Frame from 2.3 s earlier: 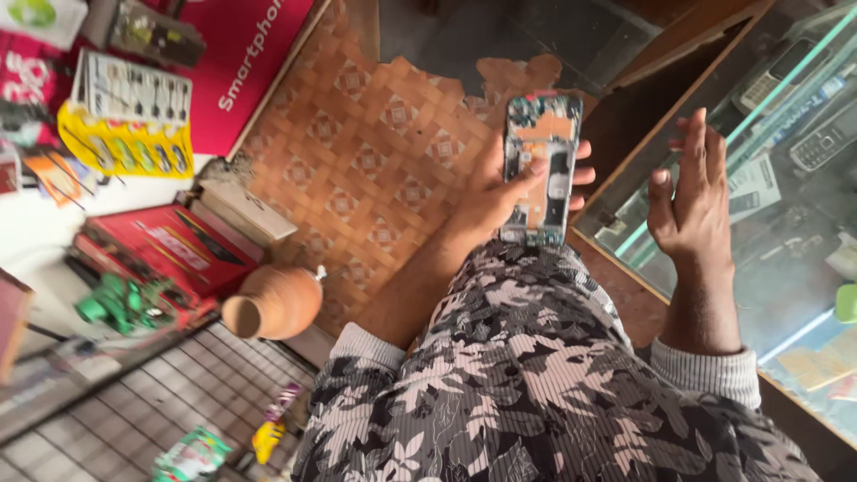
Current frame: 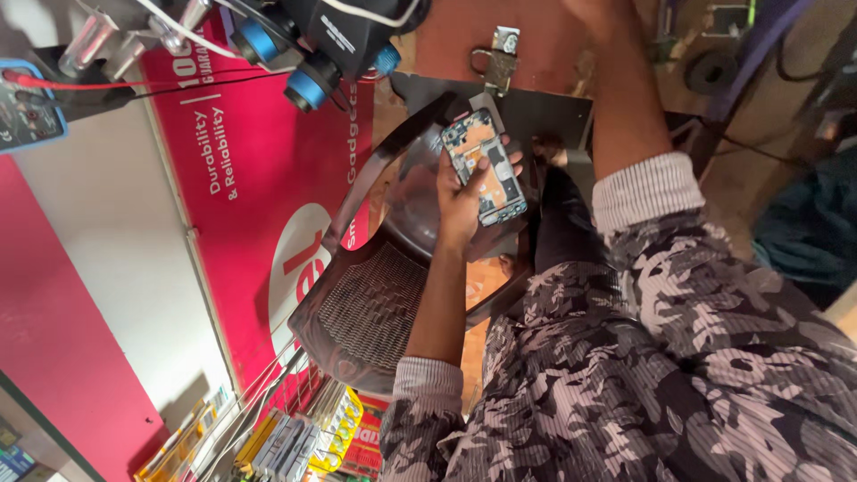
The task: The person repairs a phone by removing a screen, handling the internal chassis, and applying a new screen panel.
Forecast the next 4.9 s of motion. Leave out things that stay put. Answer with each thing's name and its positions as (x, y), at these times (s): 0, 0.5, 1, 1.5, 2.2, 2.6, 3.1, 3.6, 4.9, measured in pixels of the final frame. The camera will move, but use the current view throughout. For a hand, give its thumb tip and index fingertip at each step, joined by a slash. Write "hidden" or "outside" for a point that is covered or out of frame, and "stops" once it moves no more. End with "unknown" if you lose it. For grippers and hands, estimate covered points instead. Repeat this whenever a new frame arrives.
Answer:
smartphone with open back: (483, 167) (523, 191) outside hidden outside outside outside outside outside
white and yellow phone battery: hidden (600, 129) outside outside outside outside outside outside hidden
left hand: (487, 159)/(477, 132) (527, 190)/(516, 152) outside unknown

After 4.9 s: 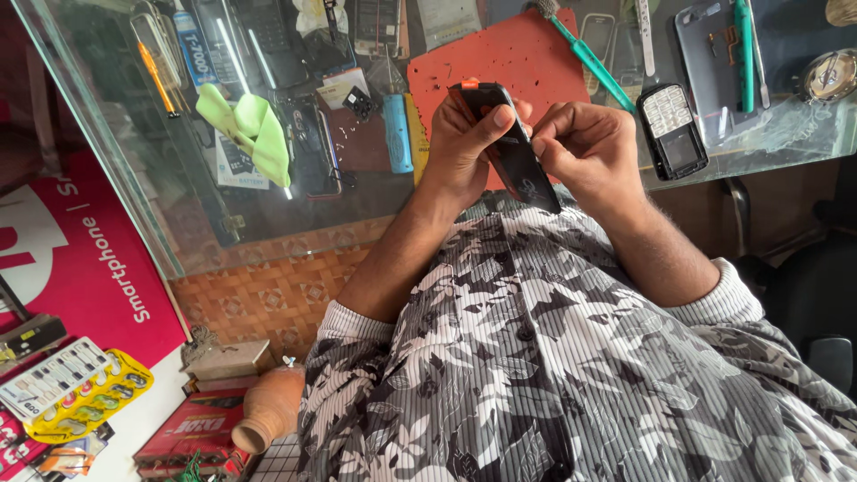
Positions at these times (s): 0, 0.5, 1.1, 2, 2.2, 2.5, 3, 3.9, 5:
smartphone with open back: (516, 150) (518, 150) (513, 149) (454, 139) (456, 136) (465, 124) (465, 123) (488, 61) (522, 53)
perforated metal tweezers: (645, 35) (645, 35) (645, 35) hidden hidden hidden hidden hidden (607, 18)
left hand: (504, 114)/(504, 110) (505, 113)/(505, 109) (503, 113)/(503, 109) (430, 120)/(436, 99) (432, 114)/(437, 90) (445, 102)/(446, 75) (443, 99)/(448, 76) (472, 29)/(473, 19) (504, 18)/(492, 18)
right hand: (536, 142)/(541, 150) (539, 141)/(544, 151) (536, 140)/(541, 150) (479, 118)/(484, 121) (479, 114)/(484, 117) (488, 106)/(498, 109) (490, 104)/(503, 107) outside/(557, 2) (588, 21)/(597, 5)

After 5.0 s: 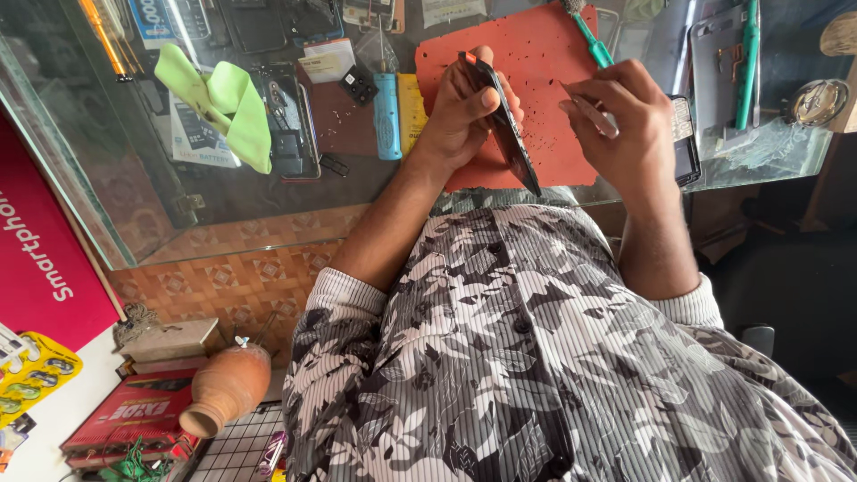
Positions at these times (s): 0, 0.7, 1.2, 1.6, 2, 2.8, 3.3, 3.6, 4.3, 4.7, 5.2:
perforated metal tweezers: (592, 114) (627, 139) (612, 134) (611, 134) (613, 135) (614, 137) (614, 131) stops
right hand: (572, 102)/(582, 90) (569, 141)/(578, 132) (557, 136)/(573, 130) stops

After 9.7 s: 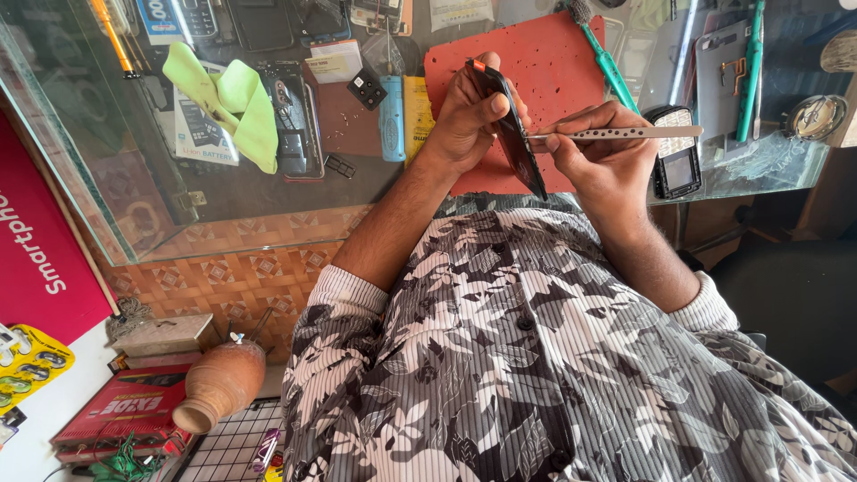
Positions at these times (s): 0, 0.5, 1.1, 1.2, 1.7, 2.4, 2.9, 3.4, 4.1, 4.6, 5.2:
smartphone with open back: (512, 130) (512, 129) (512, 129) (512, 129) (512, 129) (513, 129) (513, 128) (514, 129) (519, 127) (478, 130) (505, 151)
white and yellow phone battery: hidden hidden hidden hidden hidden hidden hidden hidden hidden (478, 153) (504, 182)
perforated metal tweezers: (615, 133) (615, 134) (615, 134) (615, 134) (616, 133) (617, 132) (615, 132) (615, 131) (627, 123) (665, 69) (691, 49)
left hand: (499, 100)/(485, 90) (499, 101)/(487, 88) (499, 101)/(487, 90) (499, 101)/(487, 90) (499, 100)/(488, 90) (501, 99)/(489, 90) (501, 98)/(489, 91) (503, 98)/(490, 91) (505, 92)/(501, 84) (436, 70)/(526, 40) (452, 76)/(570, 53)
right hand: (557, 138)/(571, 131) (556, 137)/(572, 131) (557, 137)/(572, 130) (558, 136)/(572, 130) (557, 136)/(571, 130) (556, 136)/(573, 131) (556, 135)/(572, 130) (558, 134)/(576, 129) (575, 119)/(590, 116) (656, 61)/(663, 34) (627, 81)/(676, 12)

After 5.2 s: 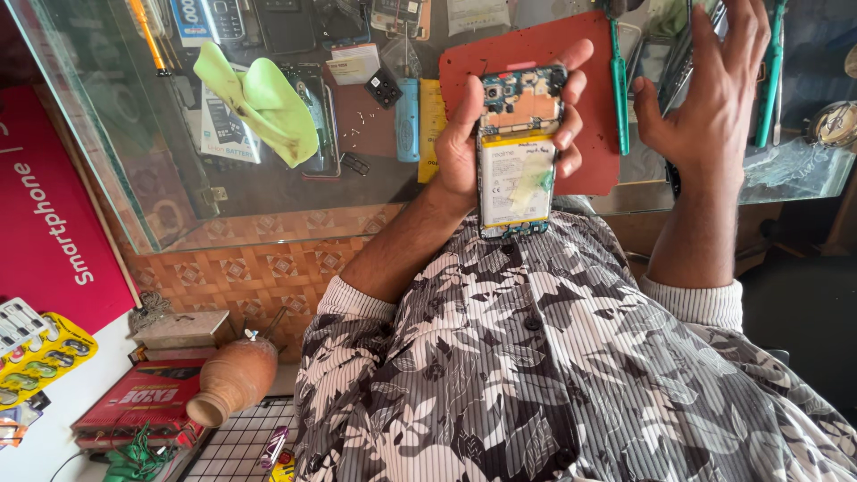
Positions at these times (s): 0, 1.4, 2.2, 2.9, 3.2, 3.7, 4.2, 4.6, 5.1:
smartphone with open back: (518, 150) (584, 150) (552, 153) (553, 147) (551, 150) (550, 148) (549, 154) stops
white and yellow phone battery: (517, 181) (564, 181) (544, 184) stops
left hand: (467, 76)/(585, 53) (583, 177)/(597, 131) (557, 156)/(571, 118) (560, 155)/(569, 112) (561, 156)/(571, 108) (549, 163)/(563, 110) (513, 124)/(572, 119) (521, 134)/(576, 123) (527, 133)/(577, 119)
right hand: (644, 81)/(695, 12) (583, 147)/(611, 106) (602, 131)/(613, 121) (577, 140)/(586, 126) (568, 140)/(580, 128) (564, 143)/(563, 129) (608, 114)/(620, 95) (595, 120)/(604, 99) (589, 121)/(602, 105)

